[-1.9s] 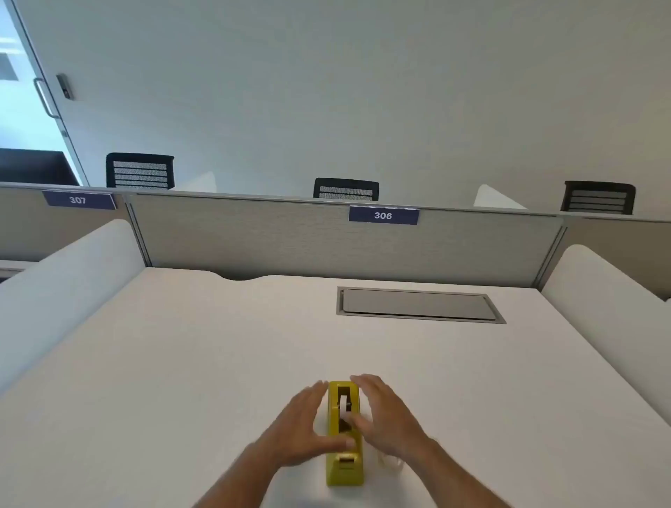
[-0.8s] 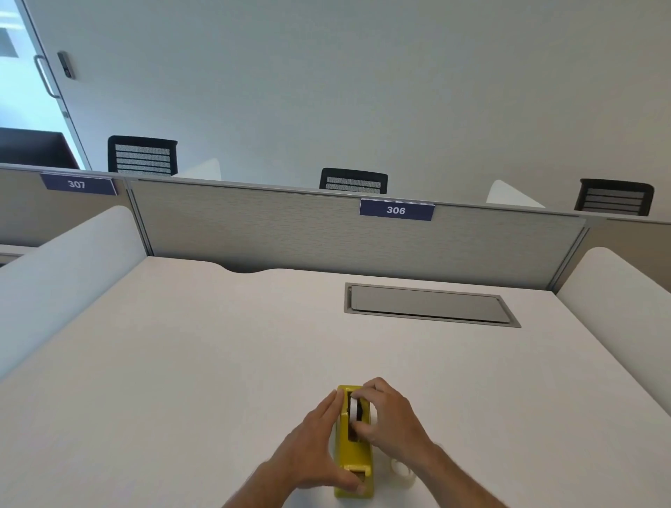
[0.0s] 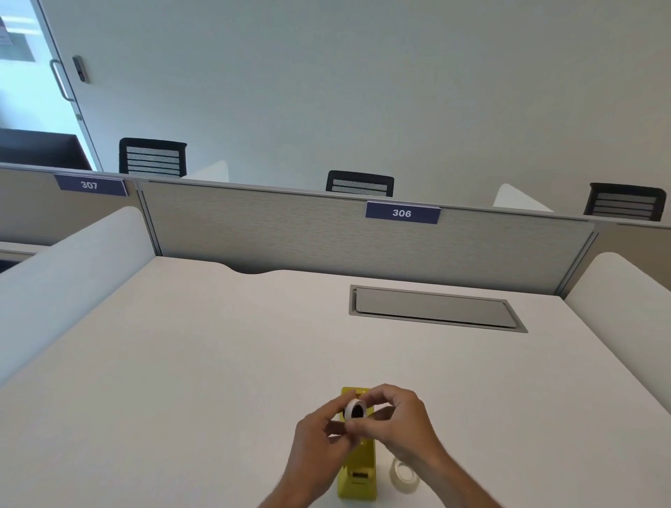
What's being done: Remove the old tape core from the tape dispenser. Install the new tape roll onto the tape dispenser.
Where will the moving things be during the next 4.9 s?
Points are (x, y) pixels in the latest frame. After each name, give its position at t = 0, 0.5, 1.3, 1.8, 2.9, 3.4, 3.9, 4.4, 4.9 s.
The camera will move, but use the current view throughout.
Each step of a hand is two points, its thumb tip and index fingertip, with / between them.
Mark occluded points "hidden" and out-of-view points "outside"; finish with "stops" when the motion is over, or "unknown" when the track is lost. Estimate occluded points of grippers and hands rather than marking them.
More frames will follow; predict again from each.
white empty tape core: (354, 411) (357, 429) (382, 407) (402, 427) (402, 432) hidden hidden hidden hidden
black dispenser spindle: (358, 412) (357, 429) (357, 412) (354, 409) (361, 418) (367, 420) (369, 425) (362, 428) (357, 419)
new clear tape roll: (405, 476) (405, 476) (405, 476) (405, 476) (398, 462) (381, 422) (377, 426) (368, 430) (363, 419)
left hand: (354, 438)/(357, 398) (359, 438)/(372, 413) (355, 427)/(354, 411) (357, 423)/(354, 402) (362, 428)/(359, 408) (365, 431)/(366, 410) (366, 436)/(374, 414) (356, 439)/(370, 416) (365, 456)/(338, 388)
right hand: (347, 431)/(358, 408) (356, 432)/(357, 422) (382, 409)/(379, 403) (413, 427)/(406, 430) (379, 472)/(393, 435) (372, 449)/(376, 413) (371, 450)/(374, 414) (362, 462)/(363, 416) (355, 439)/(359, 398)

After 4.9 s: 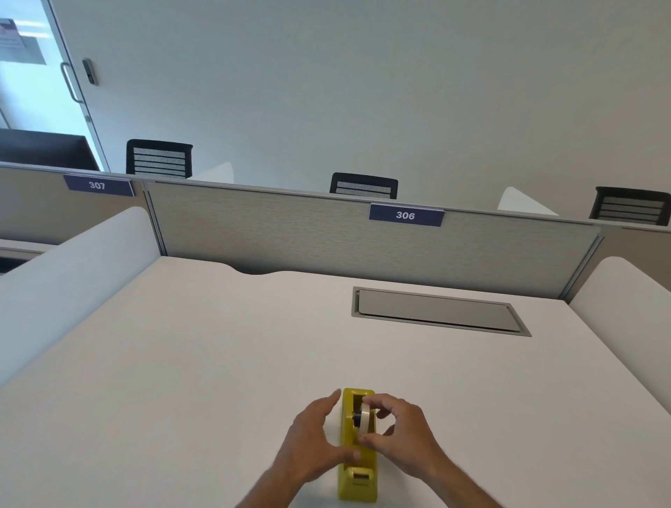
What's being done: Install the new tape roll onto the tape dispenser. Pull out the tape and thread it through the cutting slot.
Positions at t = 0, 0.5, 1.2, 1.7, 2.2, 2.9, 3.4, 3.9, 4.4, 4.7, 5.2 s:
left hand: (366, 457)/(339, 389) (369, 461)/(345, 388) (368, 464)/(346, 391) (370, 462)/(345, 387) (367, 438)/(360, 392) (364, 431)/(361, 395) stops
right hand: (357, 440)/(361, 399) (357, 436)/(358, 395) (355, 435)/(357, 395) (355, 439)/(358, 394) (359, 435)/(354, 412) (361, 422)/(356, 422) (364, 426)/(361, 426) (362, 428)/(363, 428) (363, 421)/(359, 416) (362, 419)/(360, 423) (360, 429)/(360, 433)

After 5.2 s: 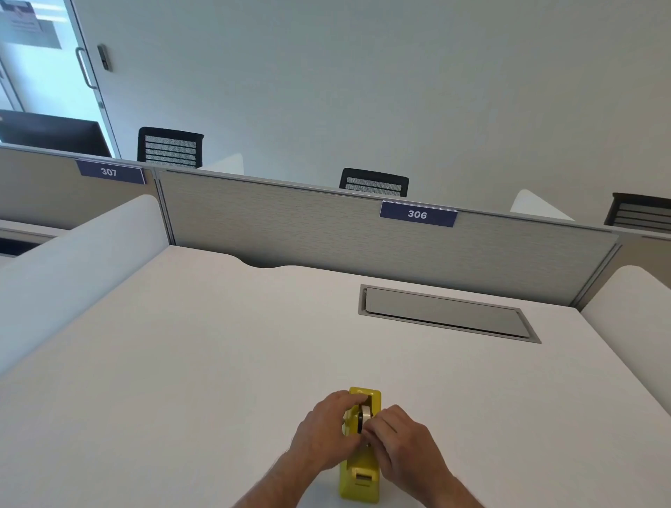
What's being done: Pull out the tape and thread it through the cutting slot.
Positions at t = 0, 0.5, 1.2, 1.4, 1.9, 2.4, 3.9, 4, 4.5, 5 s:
right hand: (366, 429)/(365, 434) (365, 430)/(366, 425) (366, 430)/(366, 422) (367, 426)/(368, 424) (365, 425)/(365, 420) (367, 425)/(367, 418) (365, 428)/(363, 413) stops

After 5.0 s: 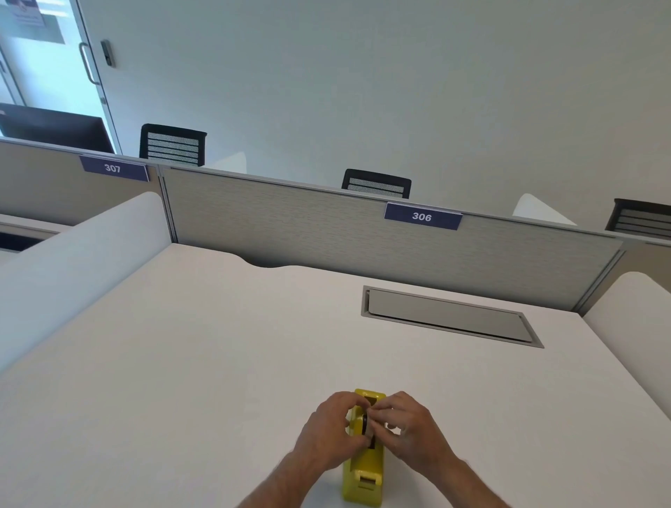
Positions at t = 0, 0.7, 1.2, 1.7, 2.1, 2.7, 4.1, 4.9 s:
left hand: (375, 435)/(369, 400) (375, 437)/(369, 401) (377, 435)/(370, 402) (377, 438)/(369, 401) (377, 436)/(369, 401) (376, 435)/(370, 401) (378, 439)/(372, 401) (368, 463)/(362, 389)
right hand: (369, 424)/(365, 415) (368, 432)/(366, 418) (368, 425)/(368, 419) (368, 430)/(367, 419) (369, 427)/(367, 420) (367, 429)/(368, 419) (370, 424)/(364, 416) (374, 423)/(375, 427)

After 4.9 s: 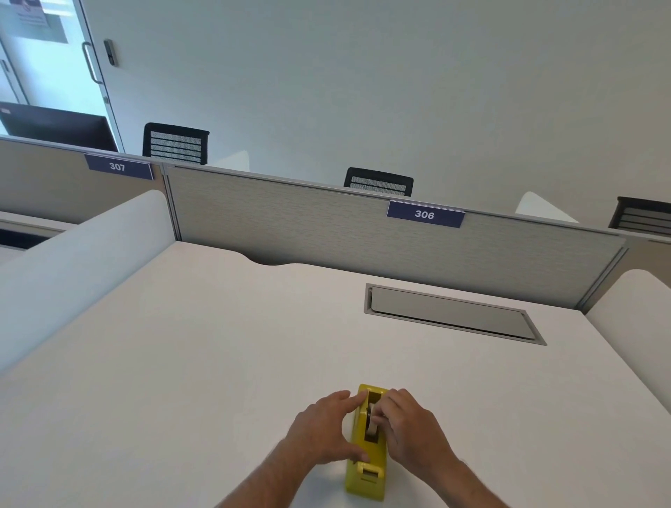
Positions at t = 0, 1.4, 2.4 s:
right hand: (378, 417)/(379, 422) (376, 456)/(378, 462) (372, 467)/(374, 473)

